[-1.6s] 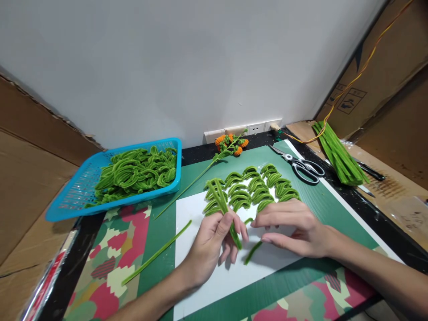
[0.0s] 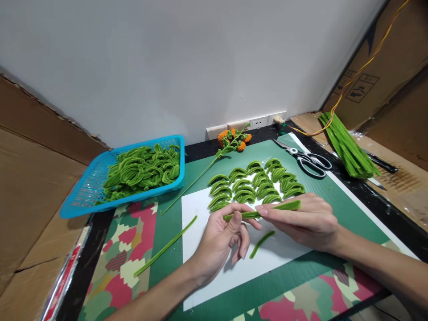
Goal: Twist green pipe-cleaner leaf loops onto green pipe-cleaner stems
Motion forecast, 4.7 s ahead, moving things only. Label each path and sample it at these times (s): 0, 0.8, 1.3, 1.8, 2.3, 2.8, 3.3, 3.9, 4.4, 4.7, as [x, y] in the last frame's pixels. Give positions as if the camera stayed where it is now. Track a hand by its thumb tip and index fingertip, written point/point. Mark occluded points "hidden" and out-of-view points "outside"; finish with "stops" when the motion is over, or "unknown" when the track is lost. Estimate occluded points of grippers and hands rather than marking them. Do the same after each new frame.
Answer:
green pipe-cleaner leaf bundle: [257, 213] [254, 216] [256, 215] [256, 218] [256, 216] [255, 216] [257, 225] [258, 230] [255, 221] [254, 221]
left hand: [243, 207]/[253, 213] [249, 212]/[245, 219] [250, 211]/[246, 220] [252, 213]/[248, 223] [252, 212]/[250, 223] [253, 213]/[250, 225] [259, 222]/[256, 228] [263, 228]/[262, 237] [258, 220]/[254, 221] [259, 220]/[255, 221]
right hand: [273, 214]/[263, 213] [277, 209]/[268, 213] [271, 216]/[267, 217] [262, 218]/[287, 242] [270, 213]/[267, 215] [269, 220]/[273, 227] [268, 227]/[276, 237] [264, 237]/[276, 242] [266, 221]/[262, 223] [271, 228]/[260, 225]

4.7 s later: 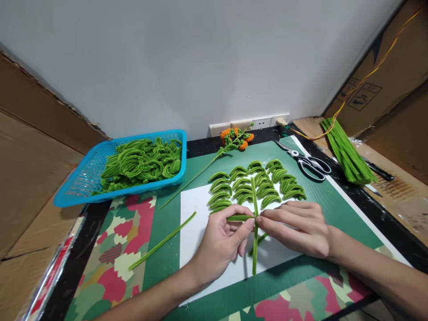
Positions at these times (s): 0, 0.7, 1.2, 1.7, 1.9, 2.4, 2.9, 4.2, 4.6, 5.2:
green pipe-cleaner leaf bundle: [254, 219] [256, 223] [253, 222] [252, 223] [252, 225] [258, 223] [253, 214] [259, 227] [257, 213] [261, 202]
left hand: [260, 218]/[255, 220] [261, 223]/[258, 226] [260, 223]/[255, 226] [259, 226]/[254, 226] [251, 223]/[251, 226] [243, 234]/[257, 233] [257, 215]/[252, 217] [248, 232]/[259, 235] [247, 219]/[257, 225] [258, 216]/[251, 204]
right hand: [272, 226]/[260, 223] [272, 236]/[261, 229] [273, 237]/[260, 226] [278, 241]/[257, 224] [276, 237]/[257, 227] [258, 232]/[265, 241] [273, 218]/[259, 216] [271, 224]/[259, 230] [256, 214]/[264, 222] [259, 204]/[268, 213]

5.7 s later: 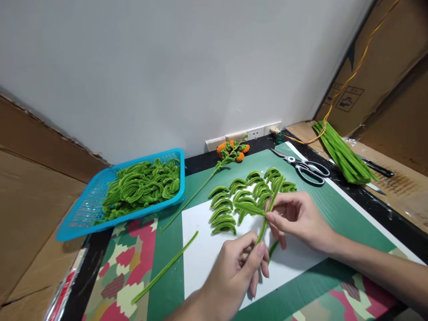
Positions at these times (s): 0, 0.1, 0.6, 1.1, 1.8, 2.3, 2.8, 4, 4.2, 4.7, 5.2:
green pipe-cleaner leaf bundle: [263, 214] [264, 216] [261, 240] [262, 243] [259, 243] [263, 245] [260, 246] [256, 243] [254, 243] [257, 244] [258, 246]
left hand: [266, 241]/[267, 262] [268, 245]/[266, 269] [251, 227]/[249, 245] [267, 240]/[258, 255] [263, 236]/[254, 254] [264, 236]/[259, 255] [262, 236]/[256, 251] [255, 231]/[256, 246] [255, 229]/[255, 247] [259, 233]/[259, 250] [264, 237]/[257, 253]
right hand: [261, 226]/[269, 224] [262, 229]/[271, 225] [268, 262]/[277, 264] [260, 257]/[270, 258] [257, 241]/[265, 238] [261, 243]/[267, 238] [261, 241]/[263, 235] [260, 241]/[258, 234] [258, 243]/[253, 238] [258, 234]/[257, 232] [261, 235]/[253, 233]

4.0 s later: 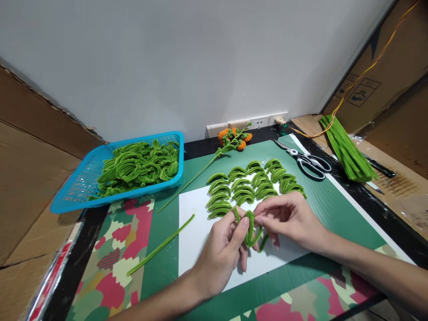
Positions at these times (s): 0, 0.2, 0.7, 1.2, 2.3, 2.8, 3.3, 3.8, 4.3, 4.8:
green pipe-cleaner leaf bundle: [250, 229] [249, 230] [251, 230] [253, 232] [250, 228] [250, 223] [248, 226] [248, 226] [245, 229] [245, 221]
left hand: [251, 218]/[250, 232] [251, 217]/[249, 234] [254, 220]/[253, 236] [258, 225]/[250, 239] [255, 218]/[254, 237] [259, 221]/[258, 237] [263, 226]/[259, 251] [259, 224]/[256, 244] [261, 227]/[257, 240] [255, 218]/[251, 236]
right hand: [255, 227]/[253, 221] [253, 229]/[248, 225] [254, 221]/[252, 219] [256, 222]/[248, 220] [255, 225]/[255, 221] [256, 217]/[253, 216] [260, 221]/[259, 224] [259, 219]/[258, 223] [268, 226]/[252, 217] [262, 216]/[257, 213]

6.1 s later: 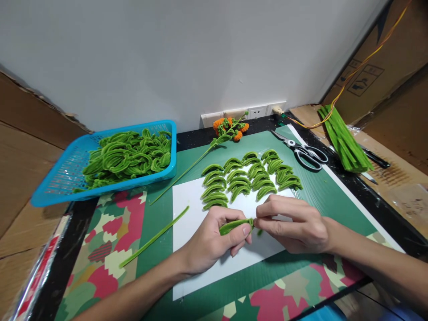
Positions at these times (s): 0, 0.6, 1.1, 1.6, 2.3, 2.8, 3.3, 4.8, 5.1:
green pipe-cleaner leaf bundle: [236, 225] [235, 215] [235, 215] [234, 215] [232, 216] [231, 217] [232, 220] [248, 218] [241, 218]
left hand: [255, 225]/[249, 246] [248, 211]/[245, 231] [249, 211]/[245, 224] [250, 211]/[247, 216] [249, 213]/[245, 219] [248, 210]/[243, 220] [253, 217]/[246, 228] [243, 225]/[254, 222] [240, 219]/[251, 214]
right hand: [268, 225]/[255, 232] [259, 208]/[256, 209] [258, 219]/[254, 222] [259, 216]/[255, 218] [262, 216]/[250, 213] [255, 214]/[246, 207] [261, 217]/[249, 213] [250, 224]/[261, 225] [249, 219]/[259, 222]

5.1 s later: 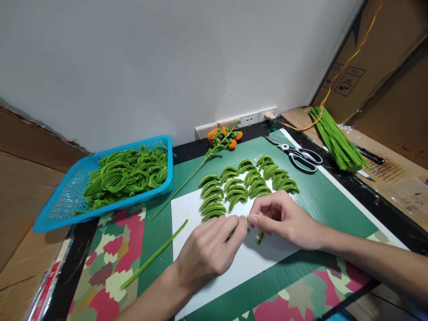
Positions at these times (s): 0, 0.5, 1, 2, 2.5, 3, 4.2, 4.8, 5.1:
green pipe-cleaner leaf bundle: [239, 229] [242, 240] [238, 231] [239, 216] [246, 222] [246, 226] [244, 240] [244, 245] [245, 230]
left hand: [239, 230]/[250, 224] [255, 218]/[251, 236] [260, 230]/[246, 240] [247, 220]/[249, 221] [252, 223]/[258, 242] [255, 227]/[260, 248] [250, 222]/[246, 233] [253, 228]/[248, 237] [246, 217]/[252, 236]
right hand: [246, 231]/[258, 232] [262, 225]/[258, 233] [261, 234]/[253, 232] [258, 214]/[258, 221] [251, 214]/[260, 227] [251, 218]/[249, 217] [251, 229]/[253, 228] [250, 228]/[252, 232] [253, 220]/[253, 219]

